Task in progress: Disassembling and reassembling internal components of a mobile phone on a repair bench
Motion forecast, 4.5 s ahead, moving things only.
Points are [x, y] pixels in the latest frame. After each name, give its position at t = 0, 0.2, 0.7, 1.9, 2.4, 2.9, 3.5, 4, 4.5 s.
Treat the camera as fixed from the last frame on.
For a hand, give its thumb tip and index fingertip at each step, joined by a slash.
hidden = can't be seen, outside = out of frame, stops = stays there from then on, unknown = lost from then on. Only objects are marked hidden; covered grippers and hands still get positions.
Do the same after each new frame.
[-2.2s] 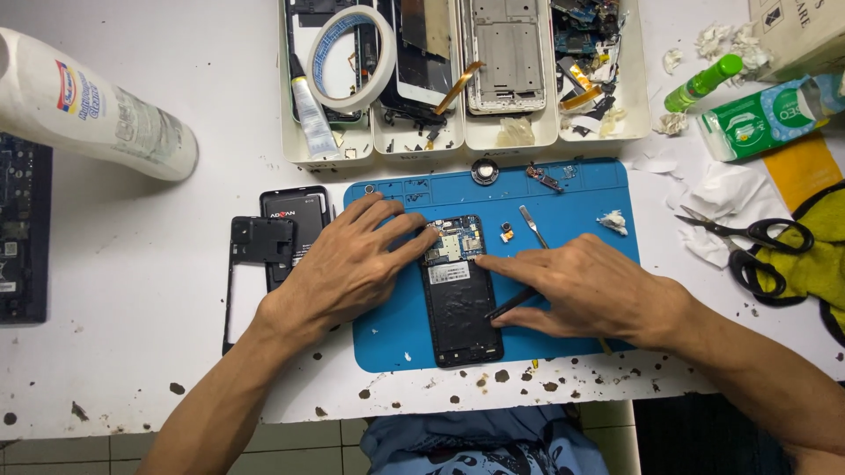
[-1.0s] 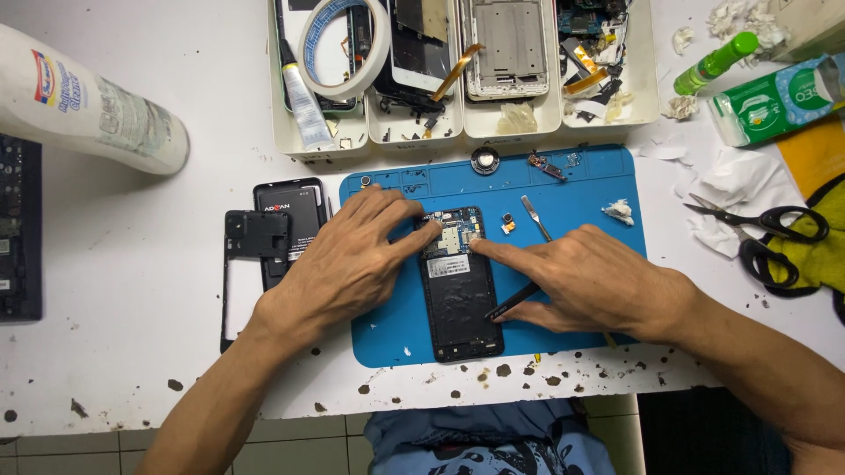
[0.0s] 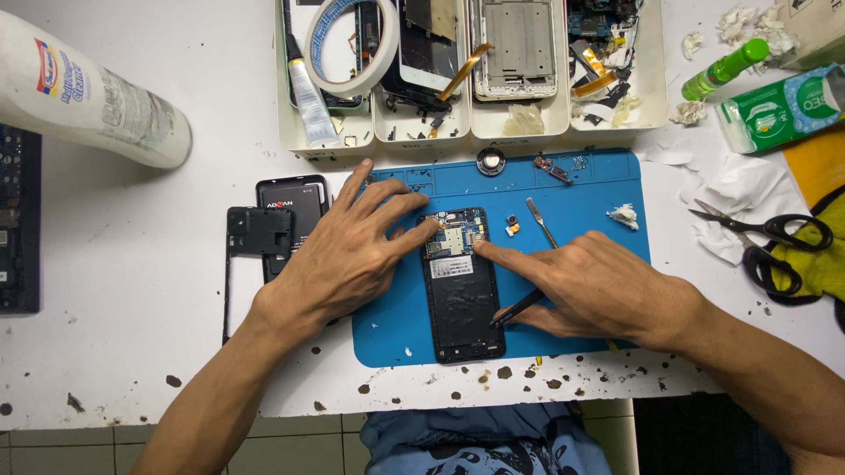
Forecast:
black tweezers: [523, 303] [522, 304] [520, 305] [493, 263] [496, 253] [495, 254] [524, 153] [513, 163] [511, 168]
left hand: [396, 233]/[434, 221] [398, 232]/[433, 222] [400, 231]/[434, 222] [410, 248]/[439, 226] [408, 248]/[439, 224] [399, 247]/[442, 222] [414, 241]/[438, 227] [400, 249]/[439, 230] [403, 245]/[440, 231]
right hand: [507, 323]/[475, 244] [508, 323]/[476, 243] [507, 324]/[475, 243] [485, 282]/[444, 222] [473, 279]/[443, 221] [475, 263]/[442, 218] [508, 172]/[465, 187] [476, 196]/[472, 191] [473, 198]/[472, 192]

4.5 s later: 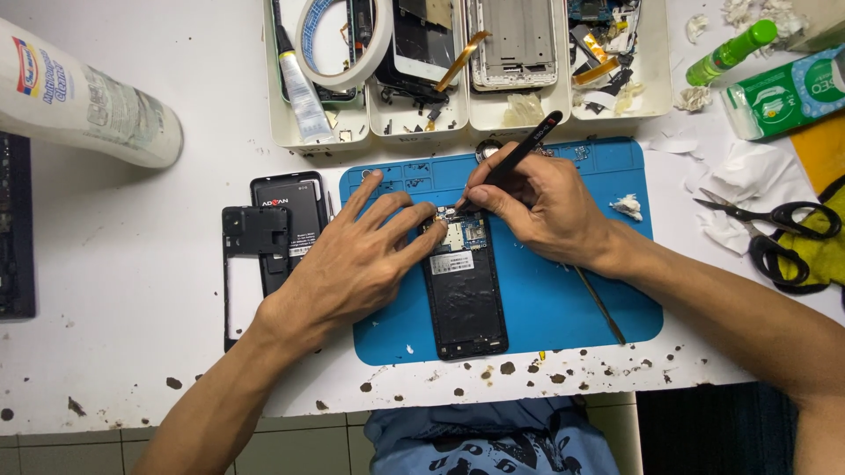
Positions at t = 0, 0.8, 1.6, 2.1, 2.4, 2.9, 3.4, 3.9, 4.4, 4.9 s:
black tweezers: [511, 160] [516, 156] [515, 158] [603, 146] [609, 224] [616, 245] stops
left hand: [402, 241]/[440, 226] [407, 240]/[441, 226] [402, 242]/[441, 223] [392, 239]/[438, 228] [410, 245]/[440, 225] [413, 263]/[454, 242] [416, 271]/[455, 237] [404, 263]/[455, 241] stops
right hand: [473, 191]/[472, 185] [478, 189]/[476, 179] [476, 192]/[473, 186] [562, 190]/[556, 182] [613, 269]/[609, 230] [623, 283]/[633, 259] [624, 283]/[642, 267] [624, 280]/[636, 262] [624, 283]/[639, 264] [621, 285]/[646, 271]

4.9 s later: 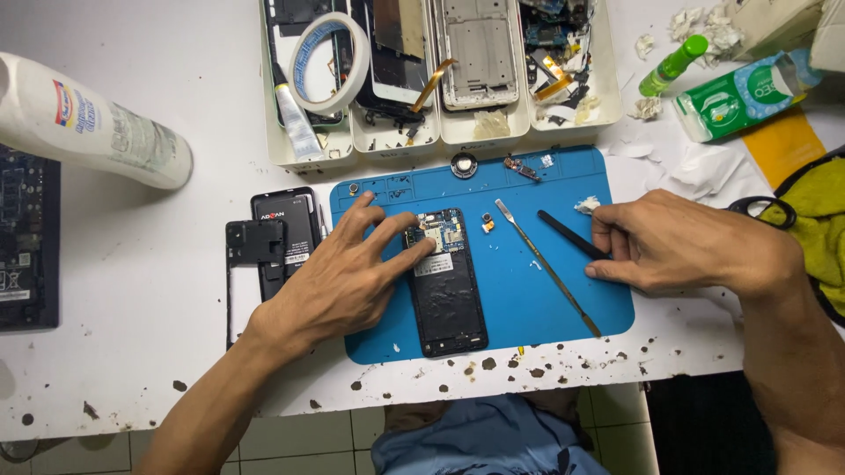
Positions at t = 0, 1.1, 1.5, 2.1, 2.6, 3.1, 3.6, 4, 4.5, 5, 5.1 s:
black tweezers: [582, 245] [583, 242] [582, 243] [581, 241] [580, 241] [581, 242] [582, 242] [581, 242] [581, 243] [581, 195] [572, 201]
left hand: [388, 264]/[430, 242] [390, 268]/[431, 240] [396, 273]/[432, 240] [395, 274]/[433, 239] [394, 268]/[429, 241] [385, 269]/[429, 240] [389, 265]/[430, 239] [393, 268]/[432, 238] [394, 268]/[434, 236] [357, 242]/[386, 231] [360, 240]/[361, 238]
right hand: [590, 277]/[612, 263] [591, 274]/[606, 254] [592, 273]/[609, 255] [590, 273]/[604, 256] [590, 274]/[608, 260] [591, 273]/[608, 259] [592, 273]/[605, 252] [592, 275]/[608, 254] [594, 272]/[611, 264] [580, 237]/[575, 225] [578, 240]/[571, 221]

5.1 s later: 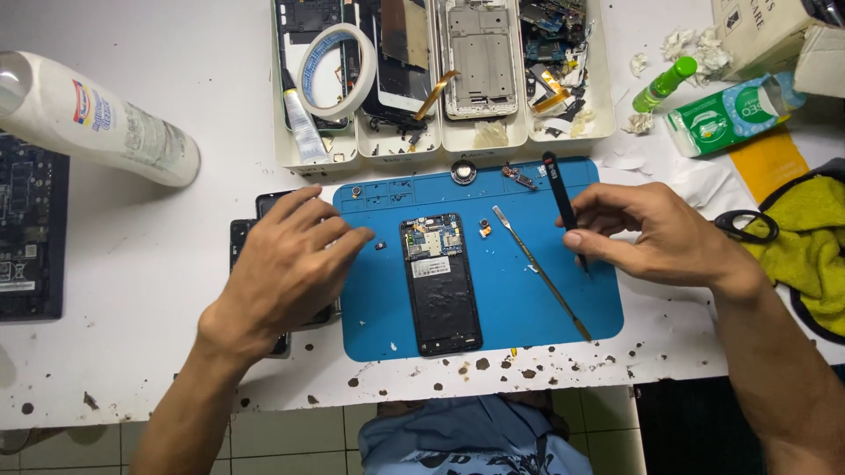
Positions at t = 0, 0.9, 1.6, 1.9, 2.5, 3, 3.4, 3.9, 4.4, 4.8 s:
black tweezers: [565, 211] [571, 233] [553, 236] stops
silver precision screwdriver: [327, 230] [327, 230] [327, 230] [327, 230] [327, 230] [322, 261] [443, 296] [521, 208] [507, 209] [514, 207]
left hand: [364, 242]/[365, 241] [304, 273]/[281, 284] [264, 351]/[257, 350] [247, 332]/[241, 331] [326, 331]/[318, 304] [318, 322]/[330, 309] [473, 364]/[475, 361] [436, 264]/[446, 228] [484, 226]/[466, 191] [473, 221]/[467, 188]
right hand: [570, 248]/[564, 231] [583, 269]/[590, 246] [634, 281]/[635, 256] [580, 334]/[583, 306] [592, 320]/[603, 299] [597, 344]/[603, 321] [459, 332]/[436, 301] [523, 216]/[521, 202] [506, 216]/[506, 205] [511, 213]/[512, 204]

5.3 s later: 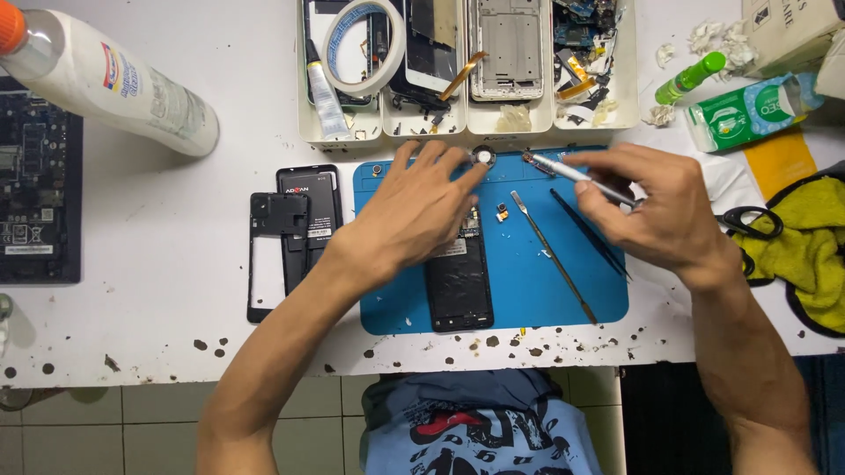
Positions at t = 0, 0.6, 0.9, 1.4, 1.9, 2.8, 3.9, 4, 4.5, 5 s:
silver precision screwdriver: [581, 179] [656, 128] [659, 125] [655, 129] [621, 174] [554, 299] [547, 277] [546, 276] [543, 269] [557, 258]
black plastic phone midframe: [279, 257] [279, 257] [265, 258] [255, 269] [348, 299] [509, 332] [506, 314] [504, 314] [482, 308] [470, 290]
left hand: [476, 197]/[482, 168] [302, 292]/[207, 245] [301, 292]/[214, 251] [254, 290]/[243, 294] [331, 319]/[332, 314] [489, 349]/[494, 355] [474, 332]/[471, 315] [472, 332]/[467, 312] [457, 326]/[452, 304] [444, 311]/[436, 290]
right hand: [579, 188]/[567, 161] [670, 118]/[654, 118] [672, 111]/[655, 113] [668, 116]/[650, 118] [580, 200]/[588, 194] [518, 331]/[513, 261] [506, 291]/[497, 233] [504, 291]/[499, 233] [502, 293]/[497, 225] [501, 278]/[498, 205]

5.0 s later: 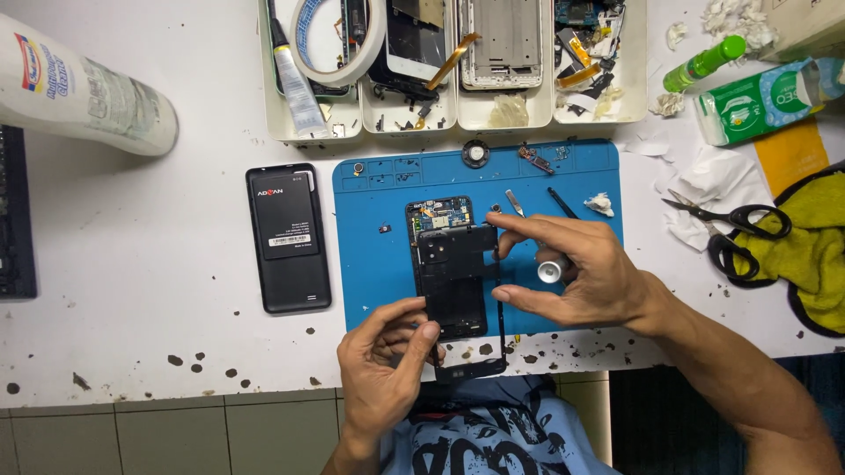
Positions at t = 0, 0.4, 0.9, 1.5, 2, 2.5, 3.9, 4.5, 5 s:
silver precision screwdriver: [556, 269] [557, 261] [549, 268] [593, 202] [657, 171] [627, 152] [537, 190] [525, 281] [519, 275]
black plastic phone midframe: [462, 303] [469, 304] [462, 318] [296, 326] [201, 281] stops
left hand: [434, 327]/[426, 303] [443, 328]/[434, 303] [439, 342]/[431, 315] [275, 356]/[270, 336] [176, 297]/[167, 280] [168, 279]/[156, 264] [437, 175]/[466, 164] [411, 236]/[428, 214] [387, 249]/[433, 237]
right hand: [496, 293]/[494, 214] [498, 283]/[498, 220] [492, 299]/[486, 241] [551, 224]/[533, 209] [688, 154]/[616, 171] [630, 173]/[599, 126] [528, 188]/[523, 180] [513, 278]/[524, 267] [479, 361]/[482, 310]

